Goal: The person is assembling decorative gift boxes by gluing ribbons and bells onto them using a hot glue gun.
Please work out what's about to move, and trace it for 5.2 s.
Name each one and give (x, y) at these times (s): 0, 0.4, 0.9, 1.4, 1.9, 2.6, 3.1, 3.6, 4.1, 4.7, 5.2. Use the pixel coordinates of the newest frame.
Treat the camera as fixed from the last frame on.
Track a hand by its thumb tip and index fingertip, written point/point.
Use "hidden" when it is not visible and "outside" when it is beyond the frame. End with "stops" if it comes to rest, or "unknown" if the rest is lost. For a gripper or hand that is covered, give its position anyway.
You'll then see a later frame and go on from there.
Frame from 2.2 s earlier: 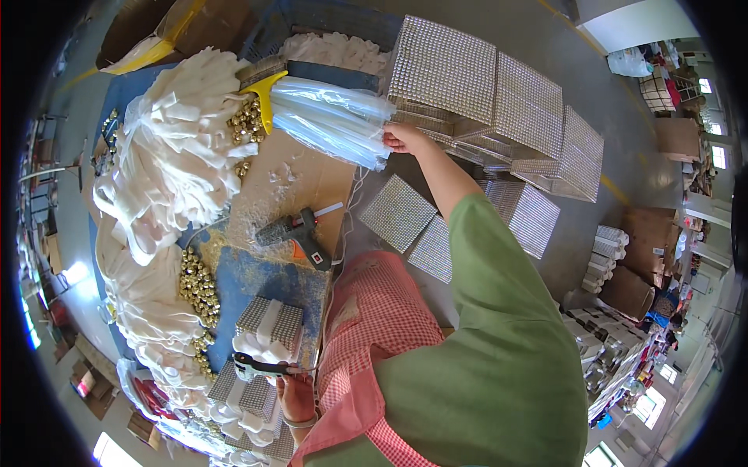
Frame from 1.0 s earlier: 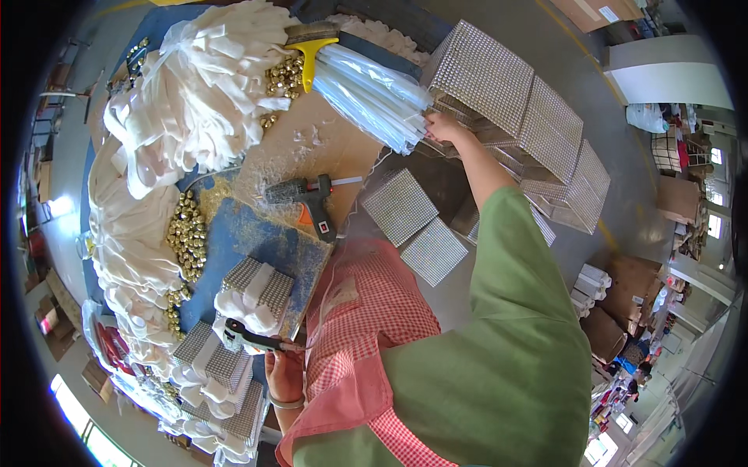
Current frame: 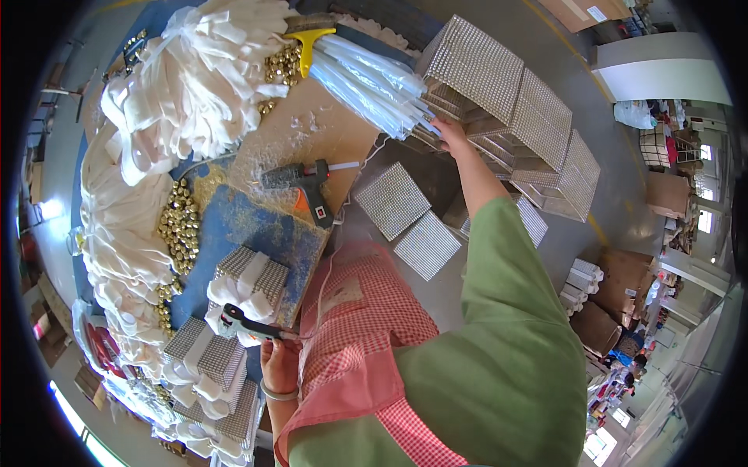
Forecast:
small gray glue gun with yellow trigger: (247, 323) (253, 319) (254, 311) (255, 337) (270, 323) (266, 296) (270, 297) (271, 289) (268, 302) (337, 123) (340, 113)
long translucent glue stick: (421, 116) (422, 104) (407, 255) (288, 342) (301, 340) (304, 297) (302, 292) (316, 290) (310, 305) (412, 87) (363, 70)
left hand: (282, 340)/(284, 325) (288, 338)/(290, 327) (298, 332)/(300, 323) (300, 363)/(303, 347) (318, 350)/(321, 336) (277, 335)/(284, 330) (276, 332)/(282, 326) (274, 332)/(280, 326) (266, 334)/(272, 328) (250, 353)/(254, 347) (263, 363)/(266, 357)
right hand: (439, 119)/(439, 123) (439, 112)/(443, 115) (383, 251)/(377, 251) (275, 327)/(272, 323) (281, 345)/(278, 329) (273, 309)/(299, 304) (277, 309)/(296, 298) (277, 303)/(303, 294) (275, 316)/(294, 302) (335, 130)/(345, 132) (346, 111)/(363, 105)

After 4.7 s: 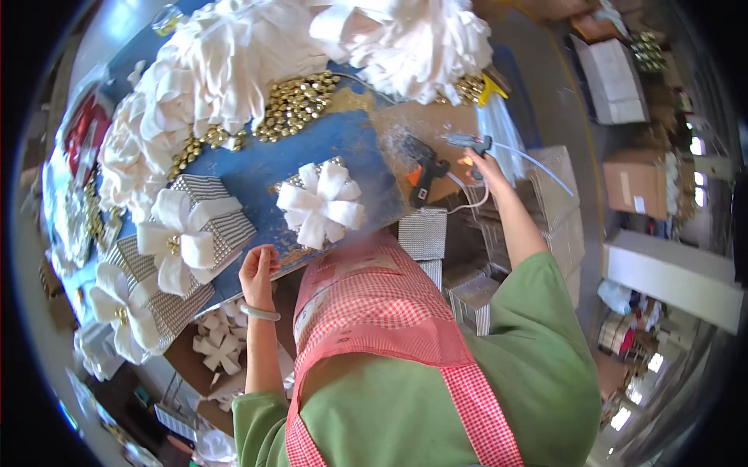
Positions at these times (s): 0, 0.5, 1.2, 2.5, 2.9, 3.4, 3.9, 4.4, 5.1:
small gray glue gun with yellow trigger: (476, 145) (461, 139) stops
long translucent glue stick: (536, 162) (498, 127) stops
small cluster of gold bells: hidden hidden hidden (395, 155) (321, 214) (284, 236) (285, 249) (284, 247) (293, 245)
left hand: (270, 250)/(276, 248) (275, 270)/(280, 267) (270, 254)/(276, 251) (330, 190)/(337, 178) (311, 214)/(325, 204) (271, 235)/(284, 226) (271, 244)/(279, 238) (276, 242)/(280, 235) (298, 243)/(296, 236)
right hand: (472, 147)/(468, 153) (467, 142)/(475, 147) (369, 144)/(372, 146) (414, 151)/(398, 158) (334, 215)/(327, 214) (300, 241)/(294, 227) (293, 237)/(292, 235) (294, 243)/(291, 237) (306, 250)/(302, 237)

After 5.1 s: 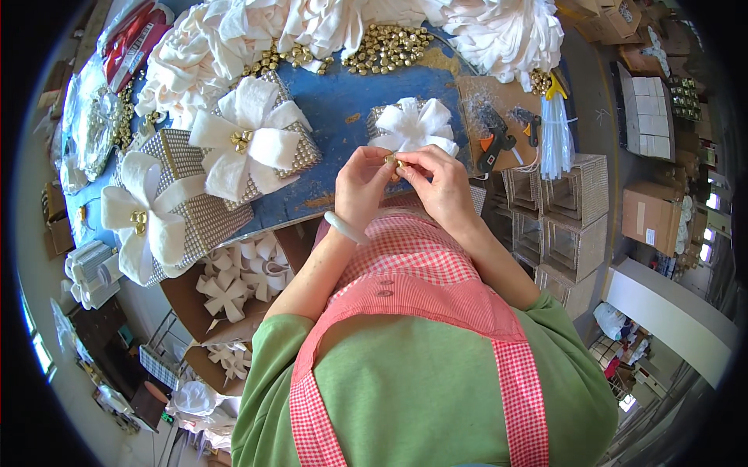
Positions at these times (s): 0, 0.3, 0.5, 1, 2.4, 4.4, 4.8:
small cluster of gold bells: (394, 162) (417, 141) (424, 122) (413, 135) stops
left hand: (398, 162)/(395, 156) (419, 140)/(416, 134) (426, 118)/(423, 112) (417, 131)/(414, 124) (407, 131)/(408, 125) (417, 144)/(420, 139) (415, 143)/(416, 138)
right hand: (410, 169)/(409, 155) (432, 150)/(431, 137) (439, 129)/(441, 120) (427, 139)/(428, 132) (433, 140)/(434, 131) (430, 141)/(429, 137) (429, 141)/(427, 136)

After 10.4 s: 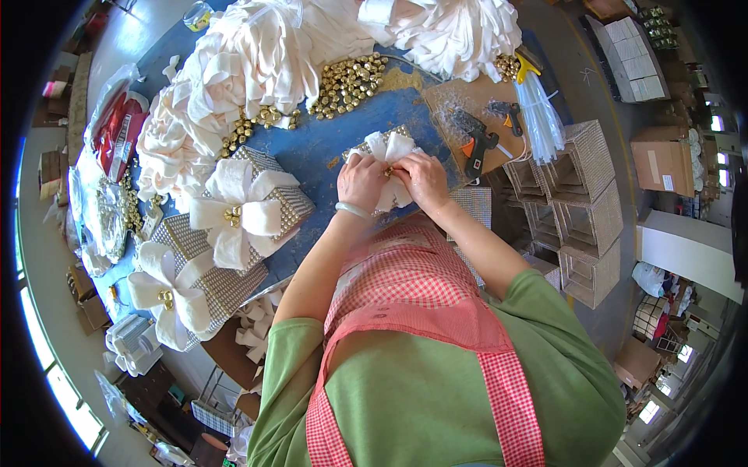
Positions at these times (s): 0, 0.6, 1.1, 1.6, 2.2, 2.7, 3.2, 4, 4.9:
small cluster of gold bells: (389, 172) (388, 172) (388, 172) (389, 170) (380, 180) (381, 187) (384, 190) hidden (373, 175)

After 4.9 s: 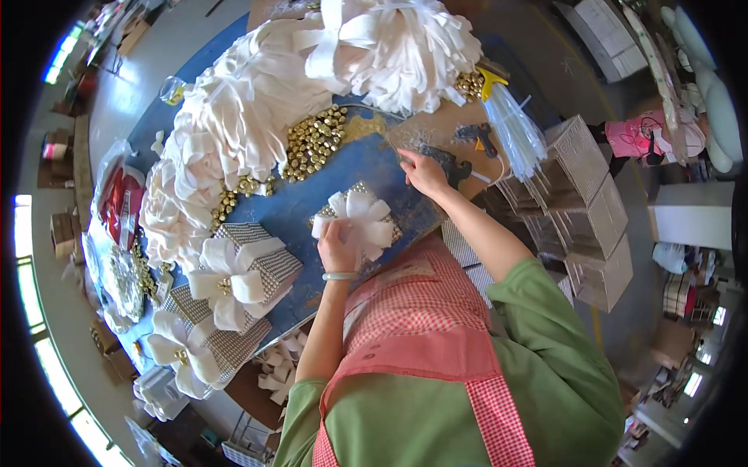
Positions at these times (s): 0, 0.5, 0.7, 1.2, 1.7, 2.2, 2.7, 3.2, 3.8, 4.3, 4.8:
left hand: (359, 228)/(353, 222) (363, 233)/(355, 229) (361, 235)/(353, 229) (364, 237)/(355, 232) stops
right hand: (407, 163)/(403, 152) (395, 156)/(389, 139) (390, 149)/(384, 132) (383, 142)/(375, 125) (385, 136)/(379, 124) (373, 114)/(375, 113) (369, 119)/(370, 117) (374, 109)/(376, 108) (370, 115)/(370, 114) stops

